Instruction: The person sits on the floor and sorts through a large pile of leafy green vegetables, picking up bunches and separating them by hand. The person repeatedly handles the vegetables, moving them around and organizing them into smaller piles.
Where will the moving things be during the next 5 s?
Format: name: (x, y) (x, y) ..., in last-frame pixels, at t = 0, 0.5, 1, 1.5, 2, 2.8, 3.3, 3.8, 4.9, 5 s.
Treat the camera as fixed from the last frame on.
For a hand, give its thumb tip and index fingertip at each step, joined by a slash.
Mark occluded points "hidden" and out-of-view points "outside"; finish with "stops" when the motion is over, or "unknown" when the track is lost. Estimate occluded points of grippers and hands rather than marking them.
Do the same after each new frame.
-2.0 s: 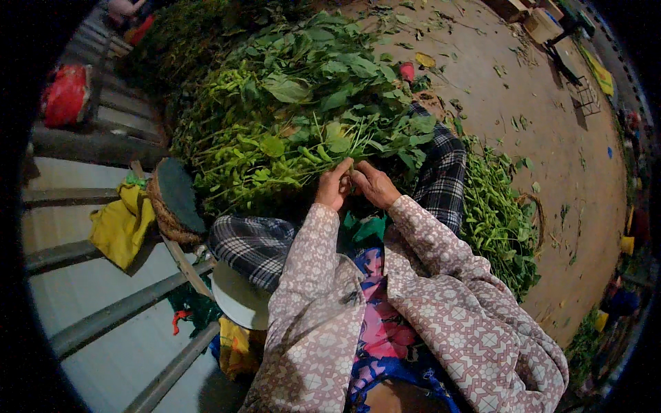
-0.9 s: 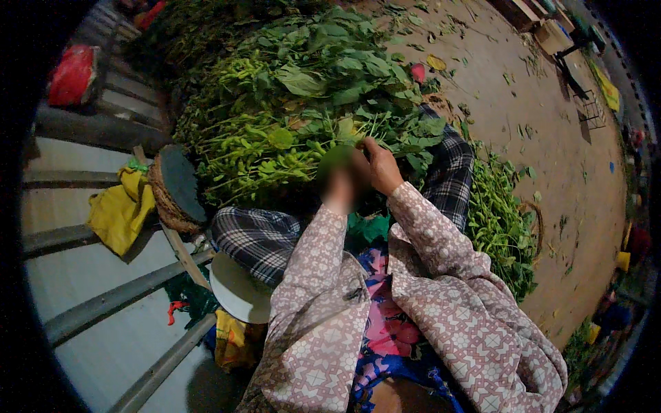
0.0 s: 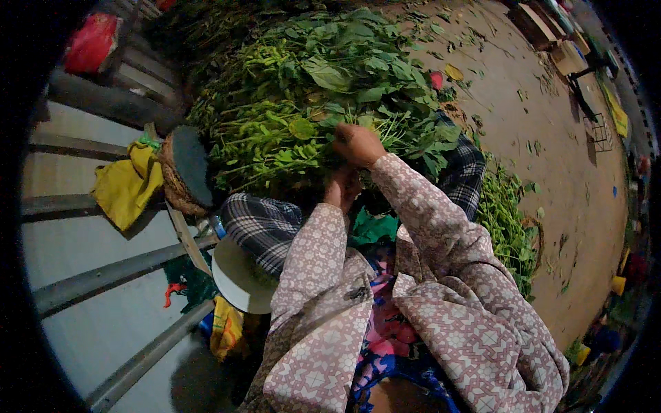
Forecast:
leafy soybean stalk with pods: (335, 145) (357, 146) (359, 149) (356, 149) (355, 149) (343, 148) (355, 148) stops
right hand: (335, 144)/(342, 134) (365, 169)/(369, 167) (367, 172)/(364, 176) (368, 169)/(371, 176) (357, 175)/(365, 169) (350, 147)/(350, 135) (361, 167)/(365, 162) (365, 174)/(364, 170) (358, 169)/(359, 166) (355, 172)/(360, 164)

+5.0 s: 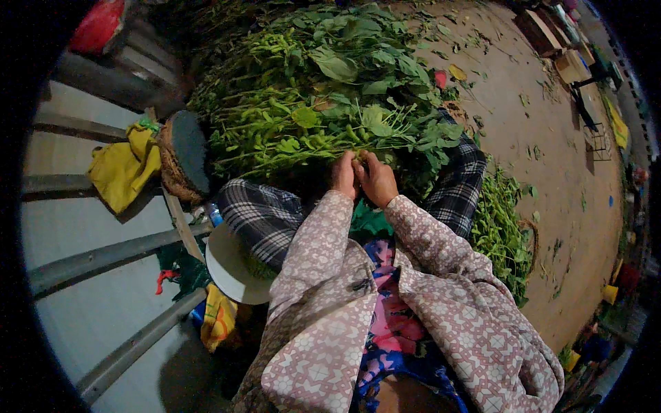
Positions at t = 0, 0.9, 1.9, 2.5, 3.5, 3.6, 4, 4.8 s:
leafy soybean stalk with pods: (357, 142) (352, 143) (350, 142) (323, 145) (349, 144) (348, 144) (348, 147) (338, 150)
left hand: (350, 152)/(359, 155) (324, 155)/(324, 162) (334, 154)/(341, 158) (339, 162)/(341, 168) (341, 151)/(343, 158) (341, 152)/(343, 157) (338, 154)/(341, 159) (331, 162)/(344, 162)
right hand: (358, 164)/(363, 156) (362, 167)/(368, 161) (345, 163)/(351, 156) (321, 140)/(326, 130) (353, 166)/(353, 170) (352, 166)/(351, 171) (351, 170)/(346, 174) (345, 160)/(351, 152)

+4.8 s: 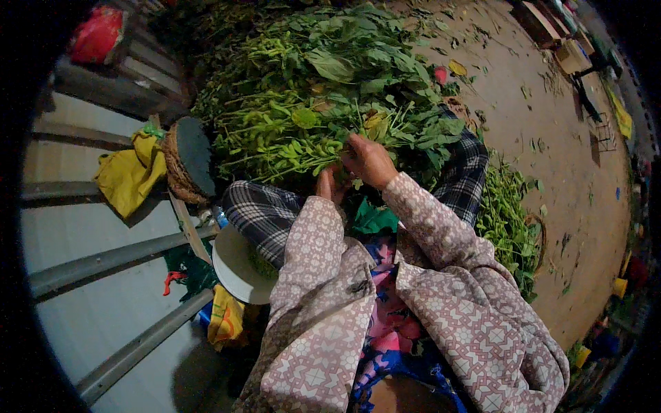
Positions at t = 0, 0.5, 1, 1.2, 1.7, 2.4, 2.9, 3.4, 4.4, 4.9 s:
leafy soybean stalk with pods: (339, 150) (340, 149) (350, 153) (352, 154) (352, 155) (351, 155) (328, 152) (338, 152) stops
left hand: (333, 163)/(346, 162) (342, 171)/(350, 169) (352, 163)/(360, 164) (355, 165)/(363, 164) (361, 163)/(367, 164) (366, 167)/(368, 167) (351, 167)/(358, 168) (334, 164)/(341, 168) (342, 164)/(341, 171) (345, 166)/(346, 171)
right hand: (346, 160)/(351, 152) (356, 149)/(354, 132) (371, 157)/(369, 161) (372, 162)/(370, 168) (369, 172)/(372, 174) (369, 168)/(370, 171) (329, 144)/(334, 138) (349, 155)/(353, 151) (357, 172)/(354, 171) (355, 169)/(354, 177)

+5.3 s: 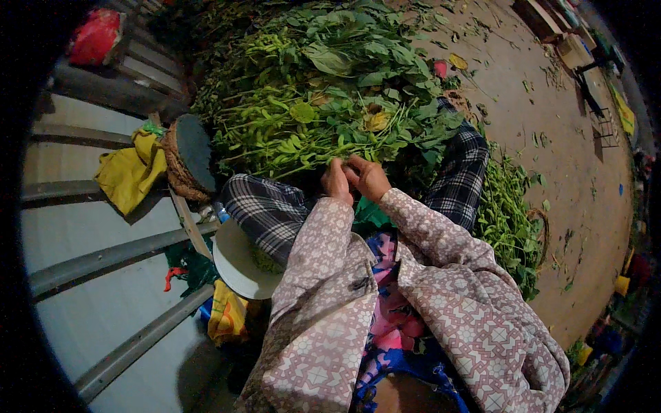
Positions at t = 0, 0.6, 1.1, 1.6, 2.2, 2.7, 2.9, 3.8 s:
right hand: (346, 170)/(349, 166) (336, 163)/(341, 151) (346, 154)/(351, 147) (350, 167)/(356, 160) (356, 168)/(355, 174) (355, 164)/(354, 166) (355, 162)/(352, 166) (342, 156)/(348, 145)

